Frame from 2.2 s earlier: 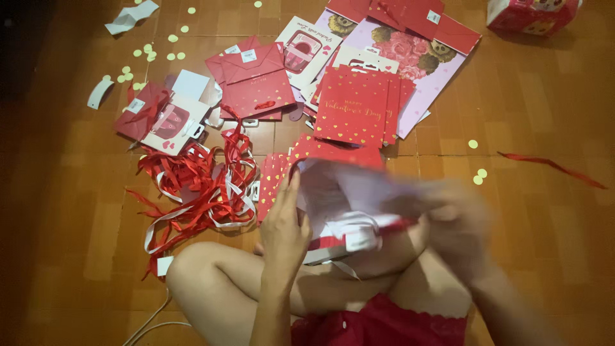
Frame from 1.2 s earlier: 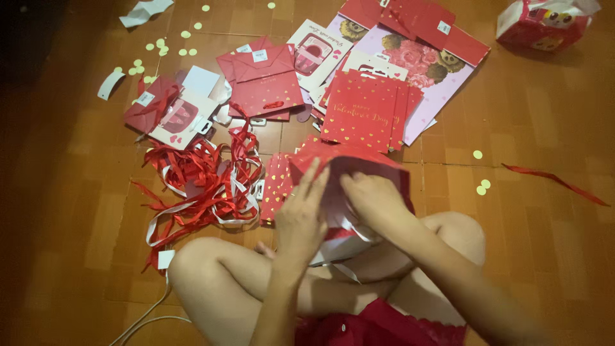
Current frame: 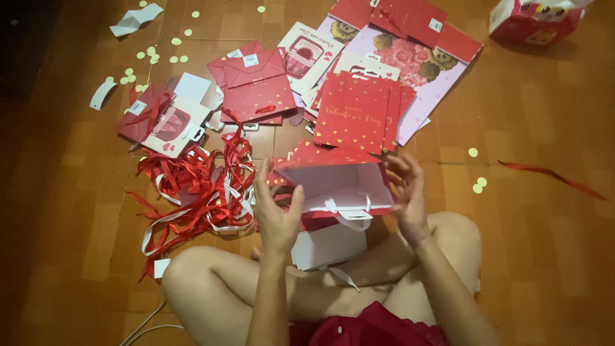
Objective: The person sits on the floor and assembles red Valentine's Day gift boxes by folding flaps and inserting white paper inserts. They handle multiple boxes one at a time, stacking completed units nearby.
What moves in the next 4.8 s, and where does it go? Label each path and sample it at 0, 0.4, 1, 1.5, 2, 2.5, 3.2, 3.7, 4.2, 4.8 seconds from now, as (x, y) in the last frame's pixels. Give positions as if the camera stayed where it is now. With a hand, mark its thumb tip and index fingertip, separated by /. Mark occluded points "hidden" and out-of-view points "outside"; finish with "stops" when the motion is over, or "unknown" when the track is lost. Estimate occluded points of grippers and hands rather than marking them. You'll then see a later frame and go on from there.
red Valentine's gift bag with white ribbon handles: (334, 187) (324, 185) (335, 190) (320, 177) (317, 176) (347, 134) (365, 119) stops
red Valentine's gift bag with red ribbon handles: (327, 154) (327, 154) (327, 154) (327, 154) (327, 154) (327, 154) (327, 154) (309, 188) (315, 171) (301, 196)
left hand: (299, 188)/(266, 158) (291, 184)/(259, 145) (315, 204)/(299, 178) (302, 195)/(275, 183) (335, 204)/(319, 177) (339, 204)/(324, 180) (344, 217)/(326, 182) (353, 217)/(318, 179) (328, 203)/(296, 182) (346, 197)/(338, 170)
right hand: (393, 205)/(407, 153) (357, 201)/(387, 149) (352, 201)/(364, 167) (346, 191)/(351, 183) (348, 188)/(352, 185) (388, 145)/(390, 143) (356, 180)/(364, 167) (347, 168)/(344, 159) (354, 188)/(344, 176) (310, 250)/(301, 236)

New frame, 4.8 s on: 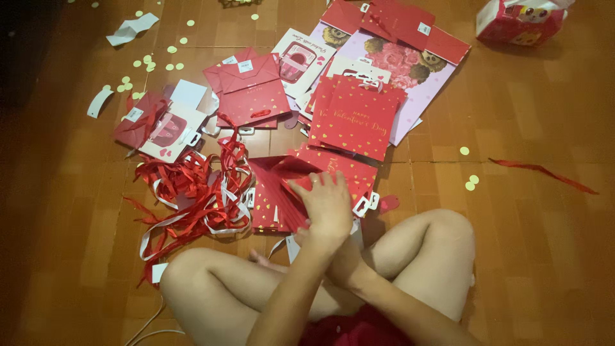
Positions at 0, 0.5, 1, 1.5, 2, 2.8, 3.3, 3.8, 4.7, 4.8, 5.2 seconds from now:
red Valentine's gift bag with red ribbon handles: (293, 190) (293, 199) (322, 185) (356, 196) (327, 186) (328, 182) (327, 185) (327, 184) (326, 179) stops
left hand: (342, 198)/(333, 171) (329, 211)/(328, 201) (312, 210)/(318, 191) (360, 239)/(373, 225) (309, 190)/(314, 172) (307, 199)/(297, 173) (303, 203)/(291, 170) (302, 204)/(296, 168) (306, 205)/(307, 169) stops
right hand: (307, 251)/(298, 238) (302, 266)/(298, 254) (346, 234)/(339, 226) (349, 231)/(349, 227) (342, 225)/(337, 224) (334, 238)/(338, 219) (338, 252)/(335, 232) (357, 257)/(346, 239) (338, 256)/(334, 227) (338, 256)/(333, 226) (347, 254)/(343, 232)

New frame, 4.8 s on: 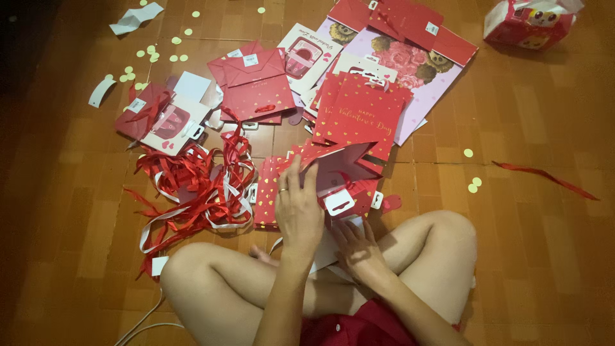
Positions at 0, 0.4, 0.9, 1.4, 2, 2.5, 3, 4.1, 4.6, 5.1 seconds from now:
red Valentine's gift bag with red ribbon handles: (331, 176) (332, 177) (335, 179) (336, 186) (350, 182) (346, 175) (354, 181) (340, 173) (340, 172) (355, 185)
white cardboard insert: (330, 244) (331, 247) (369, 248) (346, 214) hidden hidden hidden hidden (361, 269) hidden
left hand: (308, 200)/(311, 164) (309, 199)/(311, 165) (306, 195)/(307, 164) (308, 204)/(309, 165) (325, 211)/(336, 175) (331, 215)/(349, 185) (347, 223)/(361, 199) (325, 213)/(333, 179) (312, 199)/(317, 165) (332, 221)/(348, 194)
right hand: (337, 254)/(334, 224) (347, 252)/(343, 230) (405, 227)/(402, 224) (388, 199)/(382, 188) (346, 204)/(343, 192) (334, 198)/(328, 185) (341, 197)/(335, 182) (343, 186)/(342, 170) (379, 263)/(376, 247) (337, 178)/(335, 162)

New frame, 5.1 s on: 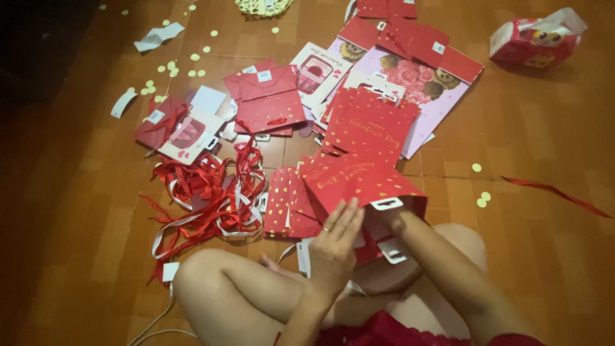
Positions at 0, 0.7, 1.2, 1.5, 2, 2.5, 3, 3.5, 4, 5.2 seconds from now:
red Valentine's gift bag with red ribbon handles: (363, 197) (359, 193) (351, 187) (353, 189) (355, 180) (339, 184) (347, 173) (377, 129) stops
red Valentine's gift bag with gold hearts: hidden hidden hidden hidden (330, 217) (330, 217) (330, 217) (330, 217) (330, 217) (335, 198)
left hand: (340, 231)/(357, 204) (313, 191)/(324, 175) (321, 186)/(318, 177) (320, 190)/(316, 171) (329, 200)/(318, 169) (320, 194)/(303, 175) (308, 194)/(292, 182) (343, 234)/(326, 193) (352, 249)/(320, 204) (347, 232)/(321, 199)
right hand: (345, 190)/(343, 174) (327, 200)/(322, 198) (340, 190)/(336, 184) (422, 200)/(425, 179) (380, 205)/(398, 161) (354, 187)/(362, 169) (376, 173)/(377, 176) (394, 154)/(397, 143) (365, 186)/(374, 177) (363, 203)/(380, 164)

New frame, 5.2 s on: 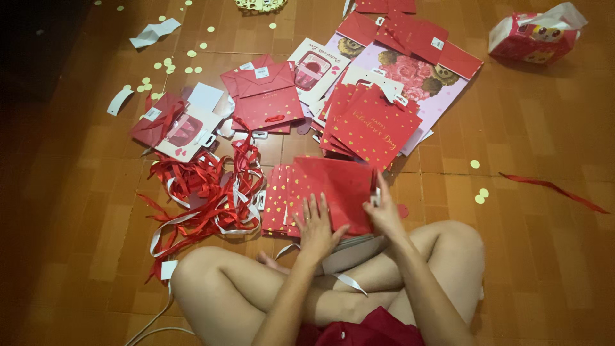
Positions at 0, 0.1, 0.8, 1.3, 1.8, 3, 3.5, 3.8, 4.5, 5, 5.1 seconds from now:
red Valentine's gift bag with gold hearts: (333, 195) (337, 189) (352, 208) (375, 208) (352, 193) (343, 200) (346, 205) (344, 203) (352, 201) (361, 210) (359, 208)
white cardboard insert: (350, 255) (350, 255) (350, 255) (350, 255) (350, 255) (328, 261) (347, 272) (361, 296) (366, 216) (361, 228) (359, 227)
left hand: (346, 229)/(319, 196) (346, 216)/(320, 188) (325, 201)/(329, 188) (356, 227)/(364, 213) (322, 196)/(326, 177) (317, 198)/(321, 182) (315, 196)/(319, 180) (312, 194)/(316, 179) (332, 205)/(340, 188) (345, 207)/(349, 195) (343, 203)/(346, 191)
right hand: (362, 200)/(378, 161) (368, 196)/(385, 155) (354, 245)/(338, 239) (356, 225)/(355, 225) (331, 209)/(330, 203) (337, 246)/(334, 241) (353, 248)/(348, 242) (389, 272)/(376, 266) (395, 218)/(398, 211) (340, 226)/(334, 225) (338, 221)/(333, 219)

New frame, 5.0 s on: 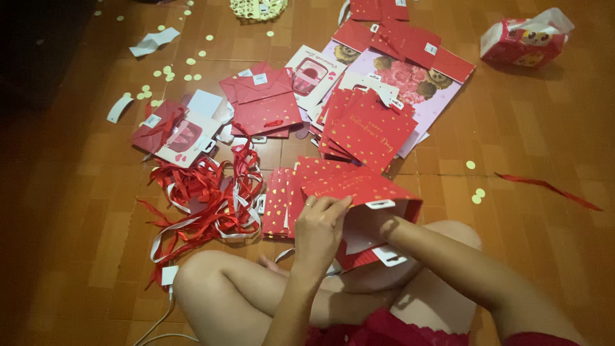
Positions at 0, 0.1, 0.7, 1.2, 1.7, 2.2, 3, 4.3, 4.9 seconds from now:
red Valentine's gift bag with gold hearts: (360, 210) (359, 208) (362, 212) (355, 207) (354, 203) (344, 198) (343, 201) (366, 142) (379, 133)
left hand: (345, 209)/(348, 197) (342, 205)/(345, 193) (334, 201)/(336, 188) (326, 195)/(325, 179) (321, 190)/(301, 165) (326, 206)/(305, 173) (322, 211)/(306, 193) (324, 215)/(310, 194) (335, 239)/(315, 198)
right hand: (339, 229)/(334, 228) (338, 224)/(332, 222) (336, 224)/(330, 219) (331, 226)/(329, 213) (390, 237)/(425, 174) (369, 190)/(373, 163) (354, 204)/(361, 180) (392, 160)/(396, 156) (347, 189)/(354, 178)

